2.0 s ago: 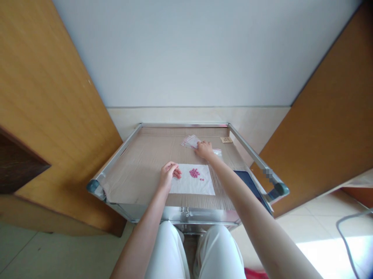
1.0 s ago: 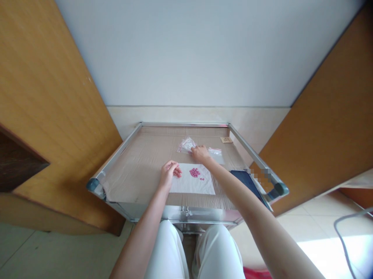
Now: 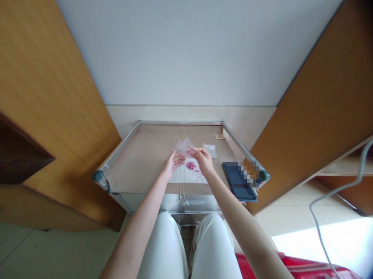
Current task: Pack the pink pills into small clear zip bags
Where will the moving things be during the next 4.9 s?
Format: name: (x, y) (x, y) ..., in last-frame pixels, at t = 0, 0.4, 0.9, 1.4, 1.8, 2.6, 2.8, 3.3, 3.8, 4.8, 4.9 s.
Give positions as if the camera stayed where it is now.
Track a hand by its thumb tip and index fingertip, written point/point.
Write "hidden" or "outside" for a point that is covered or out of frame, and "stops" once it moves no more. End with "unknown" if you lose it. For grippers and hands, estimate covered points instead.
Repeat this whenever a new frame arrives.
small clear zip bag: (184, 146) (187, 151) (183, 163) stops
left hand: (176, 151)/(181, 154) (181, 150)/(181, 151) (184, 161)/(183, 161) (185, 163)/(184, 156) (191, 172)/(188, 154) (190, 167)/(184, 153) (188, 167)/(183, 153) (188, 167)/(185, 154) (189, 168)/(186, 155) (184, 171)/(186, 160) (185, 171)/(187, 160)
right hand: (197, 150)/(196, 152) (196, 155)/(193, 155) (191, 157)/(190, 157) (189, 162)/(190, 160) (189, 164)/(184, 163) (186, 164)/(186, 168) (183, 169)/(184, 166) (189, 165)/(183, 164) (186, 165)/(183, 163) (193, 159)/(187, 160) (192, 159)/(186, 161)

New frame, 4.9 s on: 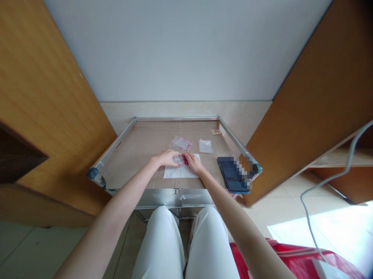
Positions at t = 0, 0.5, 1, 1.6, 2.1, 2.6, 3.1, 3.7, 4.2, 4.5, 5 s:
small clear zip bag: (178, 160) (180, 159) (181, 158) (180, 156) (177, 150) (177, 151) (177, 159) (178, 163) (180, 164) stops
left hand: (179, 166)/(182, 156) (180, 166)/(181, 157) (178, 164)/(182, 158) (176, 162)/(183, 155) (178, 156)/(179, 147) (180, 156)/(174, 147) (176, 153)/(176, 152) (177, 157)/(177, 158) (181, 161)/(181, 162) (181, 160)/(181, 162) (178, 158)/(178, 160)
right hand: (186, 154)/(181, 157) (186, 154)/(180, 156) (186, 154)/(182, 156) (186, 154)/(181, 151) (192, 151)/(186, 149) (188, 152)/(184, 151) (183, 153)/(183, 155) (180, 159)/(182, 161) (180, 161)/(182, 163) (183, 160)/(185, 162) (188, 156)/(189, 159)

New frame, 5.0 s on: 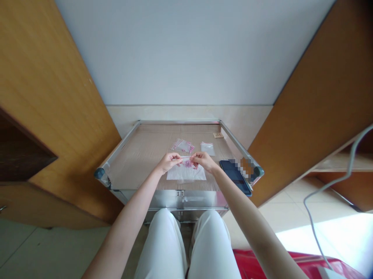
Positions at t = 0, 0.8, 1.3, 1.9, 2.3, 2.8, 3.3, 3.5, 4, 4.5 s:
small clear zip bag: (185, 164) (183, 162) (205, 143) (207, 147) stops
small clear zip bag: hidden hidden (184, 145) (184, 145) (184, 145) (182, 143) (185, 141) (185, 139) (180, 150) (177, 162)
left hand: (182, 160)/(182, 161) (179, 157)/(180, 159) (168, 157)/(169, 157) (171, 159)/(172, 161) (170, 159)/(171, 162) (169, 159)/(170, 162) (168, 158)/(170, 161) (168, 155)/(170, 151) (176, 146)/(177, 147) (180, 155)/(179, 158)
right hand: (192, 158)/(192, 161) (189, 156)/(189, 158) (208, 138)/(209, 139) (210, 142)/(210, 141) (204, 141)/(203, 139) (185, 149)/(188, 147) (192, 143)/(189, 144) (190, 143)/(187, 143) (185, 156)/(181, 156) (186, 151)/(185, 155)

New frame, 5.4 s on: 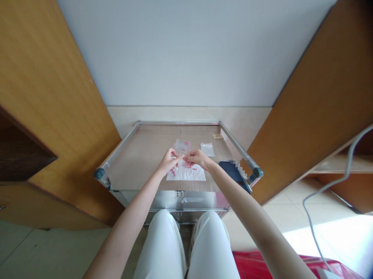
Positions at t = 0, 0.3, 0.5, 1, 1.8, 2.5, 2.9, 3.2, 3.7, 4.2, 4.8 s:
left hand: (182, 156)/(179, 156) (184, 156)/(184, 157) (184, 156)/(184, 159) (184, 156)/(183, 162) (179, 151)/(180, 155) (186, 159)/(182, 153) (188, 168)/(183, 152) (189, 168)/(184, 153) (185, 168)/(183, 155) (183, 172)/(182, 159) (185, 172)/(184, 160)
right hand: (183, 158)/(186, 162) (184, 158)/(185, 161) (184, 158)/(185, 161) (184, 158)/(185, 161) (185, 154)/(183, 154) (186, 157)/(183, 160) (184, 162)/(179, 158) (185, 164)/(179, 157) (190, 153)/(189, 153) (193, 155)/(188, 156) (190, 158)/(186, 156)

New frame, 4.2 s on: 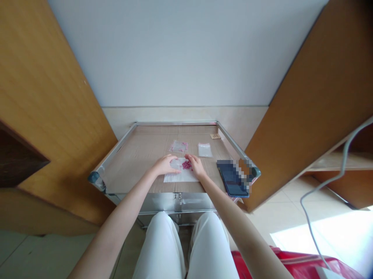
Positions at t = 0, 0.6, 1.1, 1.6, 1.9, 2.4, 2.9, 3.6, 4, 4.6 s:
left hand: (180, 173)/(179, 160) (182, 173)/(181, 161) (183, 172)/(182, 162) (179, 173)/(180, 162) (181, 173)/(182, 163) (180, 173)/(182, 163) (178, 172)/(181, 160) (173, 150)/(182, 155) (173, 150)/(186, 157) (180, 158)/(181, 159)

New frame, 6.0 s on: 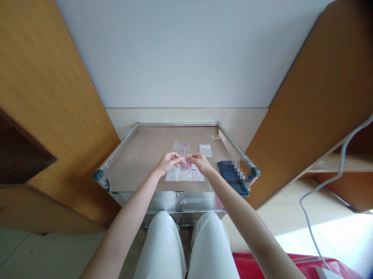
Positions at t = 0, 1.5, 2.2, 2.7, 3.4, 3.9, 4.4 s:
small clear zip bag: (183, 164) (181, 155) (206, 145) (205, 149) stops
left hand: (182, 159)/(182, 161) (176, 151)/(174, 152) (168, 159)/(169, 159) stops
right hand: (187, 158)/(186, 160) (187, 157)/(188, 159) (210, 145)/(210, 146) (212, 151)/(213, 151) (182, 148)/(183, 148) (178, 148)/(180, 149) (181, 146)/(180, 148)

